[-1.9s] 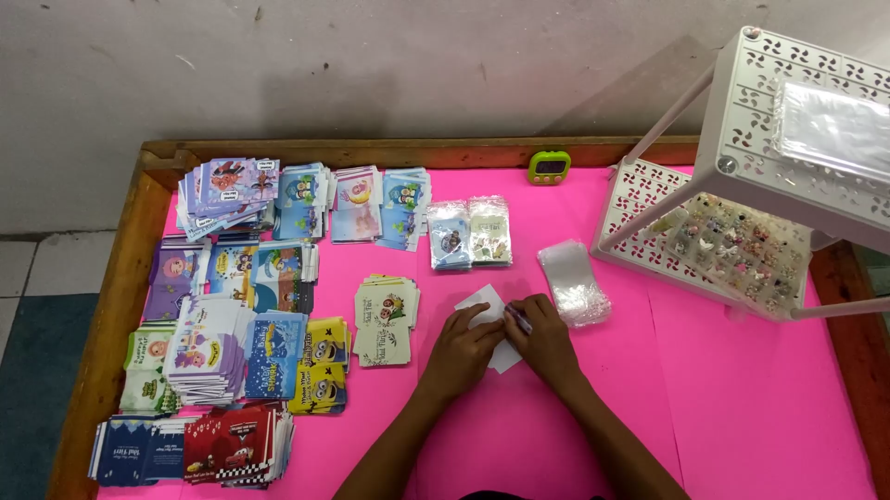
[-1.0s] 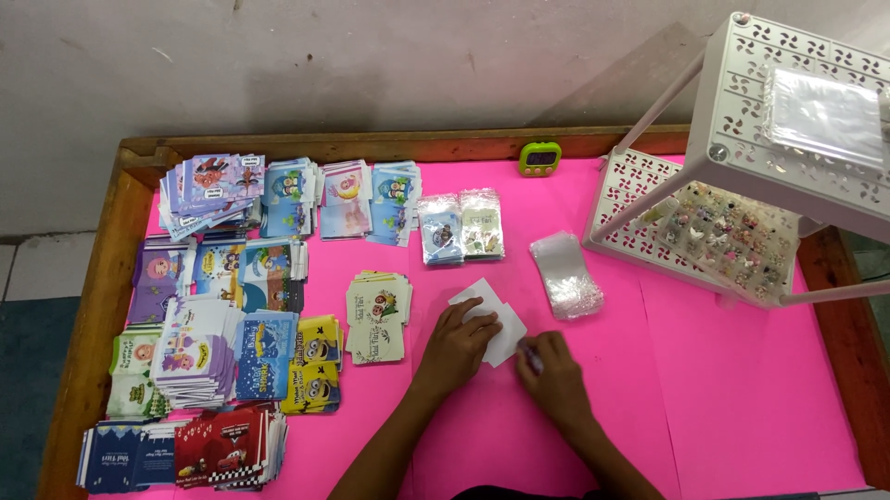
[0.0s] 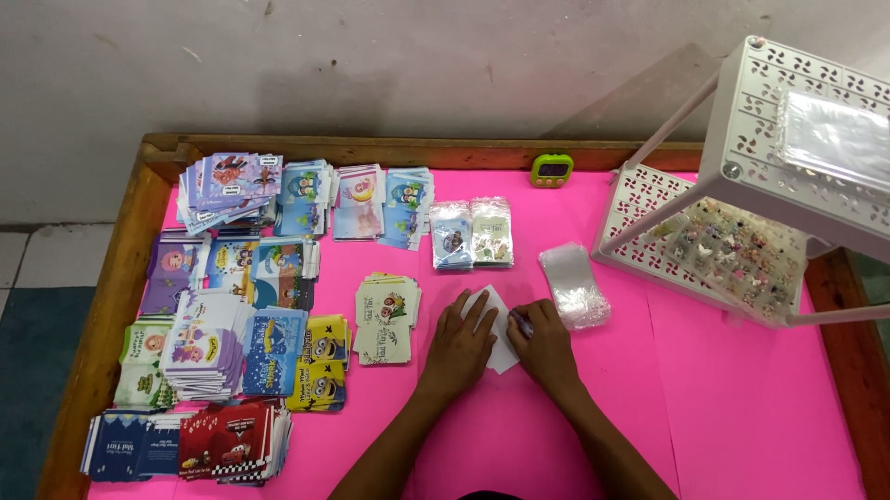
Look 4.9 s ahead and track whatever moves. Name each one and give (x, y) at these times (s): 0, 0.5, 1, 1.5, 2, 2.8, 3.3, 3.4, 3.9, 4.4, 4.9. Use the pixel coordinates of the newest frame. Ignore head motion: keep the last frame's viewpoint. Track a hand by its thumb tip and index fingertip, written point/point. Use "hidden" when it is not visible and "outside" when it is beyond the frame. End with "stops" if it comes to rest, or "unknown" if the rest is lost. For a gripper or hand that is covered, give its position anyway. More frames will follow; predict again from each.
small purple glue stick: (521, 324) (527, 368) (528, 365) (522, 325) (521, 324) (530, 367) (532, 351) (524, 329) (523, 326) (533, 366) (532, 363)
right hand: (512, 318)/(517, 315) (518, 365)/(524, 358) (519, 365)/(524, 356) (513, 322)/(519, 318) (511, 320)/(518, 316) (517, 367)/(518, 359) (520, 346)/(524, 342) (512, 325)/(518, 321) (511, 322)/(518, 317) (526, 362)/(530, 357) (522, 357)/(528, 351)

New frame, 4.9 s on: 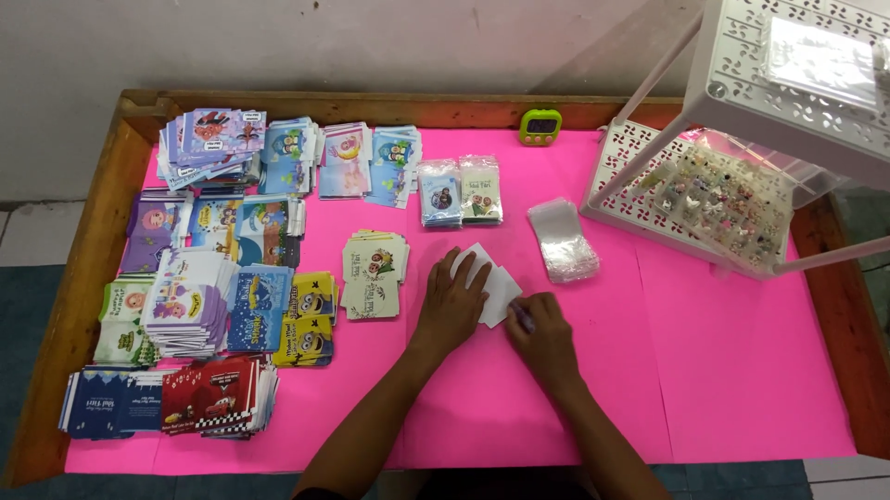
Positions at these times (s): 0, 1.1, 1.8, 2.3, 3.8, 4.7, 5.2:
white paper envelope blank: (480, 285) (481, 285) (481, 286) (481, 287) (498, 301) stops
small purple glue stick: (523, 317) (512, 331) (519, 325) (513, 328) (624, 295) stops
left hand: (484, 293)/(486, 266) (476, 294)/(487, 274) (483, 293)/(490, 276) (482, 293)/(490, 278) (505, 354)/(500, 304) (487, 327)/(494, 312) (488, 331)/(497, 325)
right hand: (513, 311)/(519, 305) (502, 327)/(505, 316) (504, 322)/(511, 312) (502, 325)/(507, 316) (603, 304)/(681, 308) (517, 324)/(521, 321) (518, 322)/(522, 319)

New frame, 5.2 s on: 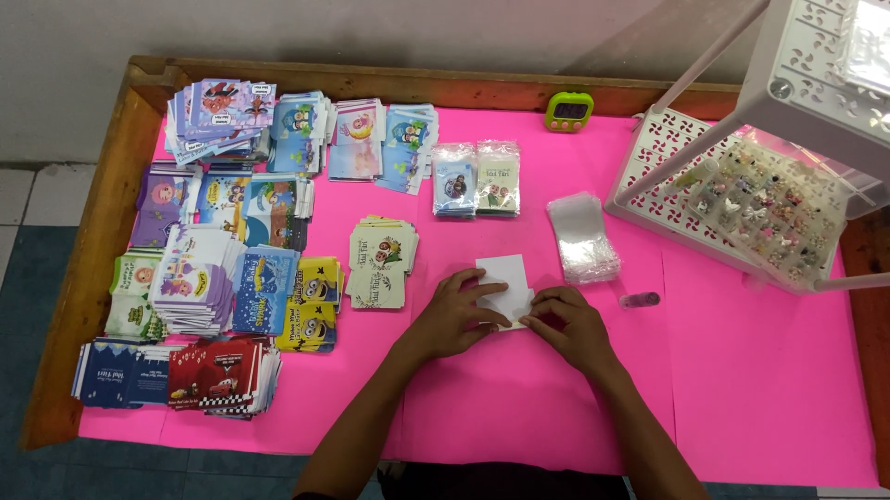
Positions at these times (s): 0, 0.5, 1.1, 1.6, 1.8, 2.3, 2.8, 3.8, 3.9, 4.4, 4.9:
right hand: (526, 322)/(531, 319) (526, 320)/(532, 318) (537, 307)/(537, 305) (528, 324)/(533, 309) stops

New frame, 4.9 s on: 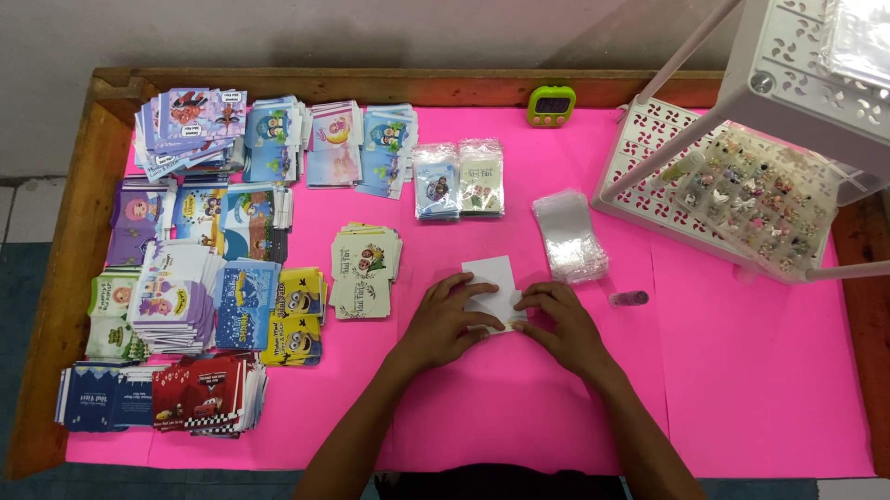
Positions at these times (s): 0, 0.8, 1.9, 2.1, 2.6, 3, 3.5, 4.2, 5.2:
right hand: (517, 324)/(517, 310) (515, 326)/(515, 310) (516, 326)/(515, 311) (518, 325)/(516, 311) (511, 326)/(515, 295) (505, 330)/(513, 288) (511, 333)/(516, 287) (524, 333)/(519, 288) (489, 340)/(499, 357)

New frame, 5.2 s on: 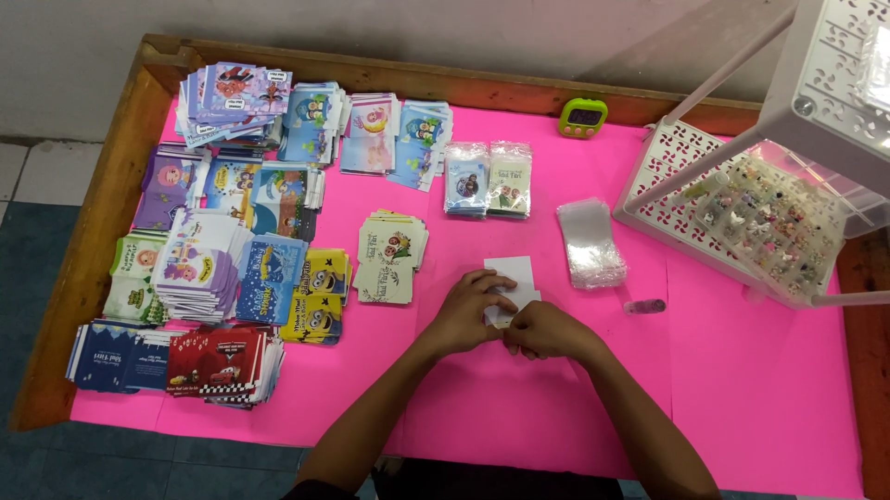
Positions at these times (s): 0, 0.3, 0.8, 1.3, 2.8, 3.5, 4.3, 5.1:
white paper envelope blank: (510, 294) (511, 294) (511, 295) (510, 295) (494, 312) stops
left hand: (499, 332)/(515, 312) (494, 331)/(513, 312) (491, 332)/(513, 314) (493, 329)/(513, 314) (506, 301)/(504, 281) (503, 302)/(514, 293) (501, 305)/(515, 296) (494, 312)/(508, 290)
right hand: (506, 338)/(515, 355) (512, 335)/(523, 351) (546, 332)/(560, 349) (504, 335)/(514, 352) (527, 306)/(528, 286) (526, 308)/(524, 292) (543, 302)/(529, 295) (547, 313)/(521, 289)

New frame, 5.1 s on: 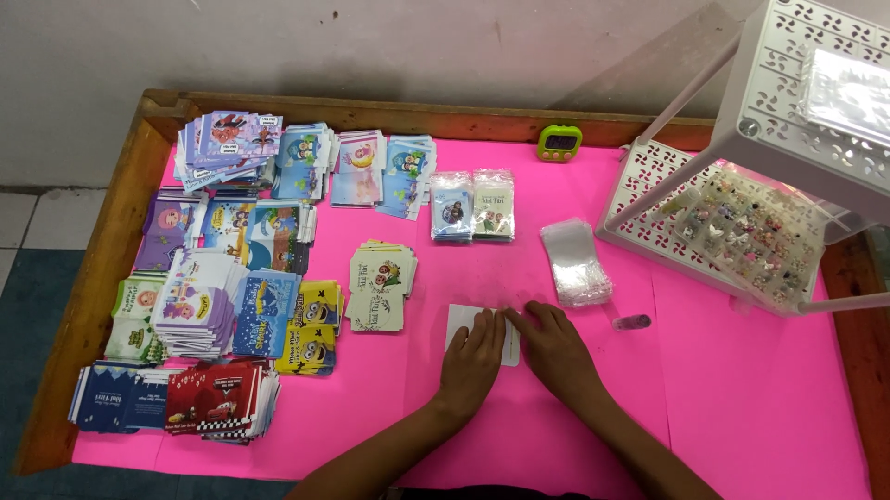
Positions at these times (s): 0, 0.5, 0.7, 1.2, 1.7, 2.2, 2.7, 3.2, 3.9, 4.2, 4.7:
white paper envelope blank: (483, 335) (482, 334) (483, 334) (482, 334) (482, 334) (484, 333) (484, 334) (488, 340) (493, 352) (491, 361) (494, 362)
left hand: (485, 333)/(497, 311) (486, 339)/(492, 312) (485, 336)/(491, 315) (488, 333)/(492, 325) (486, 332)/(492, 324) (485, 339)/(493, 311) (486, 338)/(493, 312) (492, 326)/(492, 315) (496, 324)/(492, 323) (491, 326)/(491, 326) (491, 338)/(479, 339)
right hand: (536, 333)/(509, 310) (528, 334)/(520, 315) (513, 302)/(516, 307) (498, 310)/(510, 325) (500, 310)/(519, 325) (525, 314)/(541, 331) (516, 318)/(516, 302) (511, 318)/(516, 315) (512, 319)/(510, 320) (496, 325)/(493, 320) (503, 320)/(506, 323)

